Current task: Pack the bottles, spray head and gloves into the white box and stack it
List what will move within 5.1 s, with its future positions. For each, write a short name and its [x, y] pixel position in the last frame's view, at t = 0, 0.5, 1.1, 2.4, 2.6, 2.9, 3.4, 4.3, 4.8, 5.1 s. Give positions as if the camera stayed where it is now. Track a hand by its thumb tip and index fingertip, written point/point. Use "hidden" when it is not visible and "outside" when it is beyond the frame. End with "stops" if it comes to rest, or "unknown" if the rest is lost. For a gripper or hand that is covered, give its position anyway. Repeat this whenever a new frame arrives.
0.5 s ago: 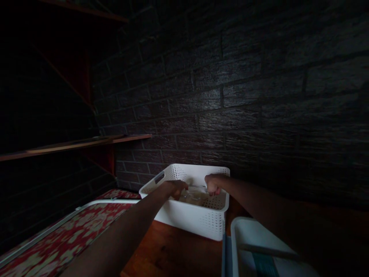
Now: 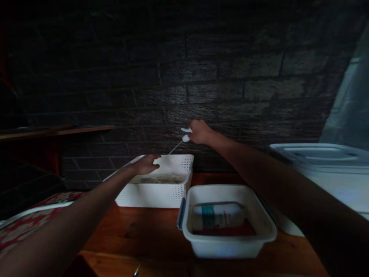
white trigger spray head with tube: [187, 135] [238, 133] [230, 141] [226, 146] [226, 146] [226, 146] [227, 147] stops
right hand: [186, 137]/[187, 135] [240, 131]/[234, 124] [243, 135]/[236, 128] [235, 147]/[233, 136] [236, 148]/[234, 139] [236, 150]/[233, 139] [235, 150]/[234, 134] stops

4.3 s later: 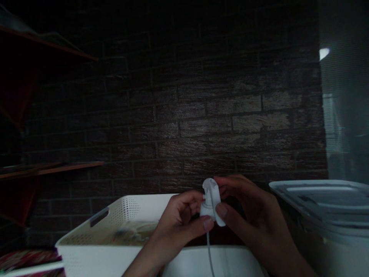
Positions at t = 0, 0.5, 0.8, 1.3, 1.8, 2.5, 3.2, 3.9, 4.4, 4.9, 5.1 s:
white trigger spray head with tube: [210, 199] [212, 197] [211, 196] [209, 195] [209, 199] [210, 195] [216, 202] [219, 207] [222, 204] [220, 202] [220, 200]
left hand: [213, 222]/[213, 206] [212, 213]/[213, 200] [213, 212]/[212, 198] [209, 206]/[215, 193] [206, 208]/[219, 198] [207, 205]/[213, 195] [215, 219]/[216, 212] [221, 234]/[214, 219] [234, 243]/[211, 215] [228, 231]/[218, 204] [225, 223]/[220, 203]
right hand: [217, 206]/[215, 184] [218, 202]/[215, 183] [218, 201]/[215, 181] [214, 205]/[209, 181] [219, 200]/[213, 179] [207, 225]/[212, 177] [221, 189]/[213, 183] [216, 208]/[212, 187] [211, 213]/[211, 186] [215, 215]/[212, 186] [218, 216]/[215, 181]

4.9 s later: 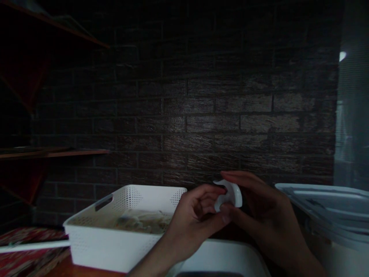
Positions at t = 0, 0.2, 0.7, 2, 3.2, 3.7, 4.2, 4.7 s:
white trigger spray head with tube: [229, 196] [231, 194] [225, 186] [226, 186] [246, 180] [274, 172] [293, 168] [305, 170]
left hand: [236, 224]/[226, 198] [234, 217]/[228, 198] [231, 217]/[215, 192] [230, 210]/[217, 189] [226, 206]/[235, 211] [218, 241]/[223, 239] outside outside
right hand: [223, 208]/[224, 180] [227, 209]/[227, 175] [229, 204]/[226, 171] [223, 197]/[222, 183] [241, 183]/[241, 167] [282, 182]/[279, 157] [338, 180]/[333, 157] [342, 177]/[329, 163]

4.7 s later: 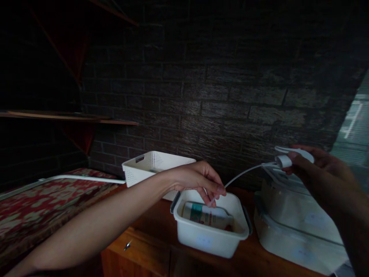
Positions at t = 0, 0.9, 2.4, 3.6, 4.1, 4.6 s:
white trigger spray head with tube: [290, 158] [244, 191] [222, 222] stops
left hand: [227, 196]/[225, 197] [197, 194]/[201, 196] [202, 197]/[200, 202] unknown
right hand: [287, 154]/[289, 148] [236, 189]/[236, 178] unknown

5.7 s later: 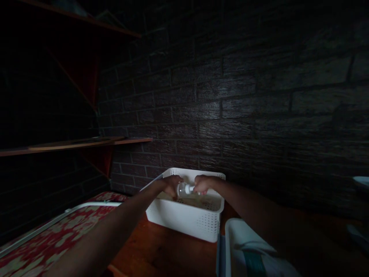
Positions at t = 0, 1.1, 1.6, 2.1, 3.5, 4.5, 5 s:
clear foam pump bottle: [183, 189] [276, 166] [283, 174] [287, 173] stops
left hand: [185, 189]/[185, 185] [277, 165]/[276, 158] [280, 173]/[273, 155] [315, 206]/[272, 147] [314, 209]/[271, 144] [310, 207]/[269, 146] [304, 202]/[264, 148]

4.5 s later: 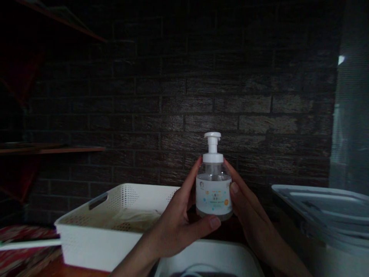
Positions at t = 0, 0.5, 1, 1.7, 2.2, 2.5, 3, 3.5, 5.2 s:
clear foam pump bottle: [213, 188] [213, 187] [211, 188] [210, 187] [209, 187] [207, 189] [205, 185] [204, 185] [206, 182]
left hand: [219, 221]/[201, 161] [215, 217]/[199, 163] [209, 211]/[198, 162] [206, 206]/[197, 164] [201, 203]/[195, 166] [201, 205]/[197, 165] [211, 196]/[201, 166] [205, 189]/[205, 169] unknown
right hand: [229, 181]/[221, 158] [232, 186]/[222, 163] [221, 199]/[220, 163] [211, 218]/[220, 165] [206, 218]/[218, 163] [213, 224]/[219, 165] [203, 218]/[218, 162] [204, 222]/[215, 164] [207, 216]/[218, 162]

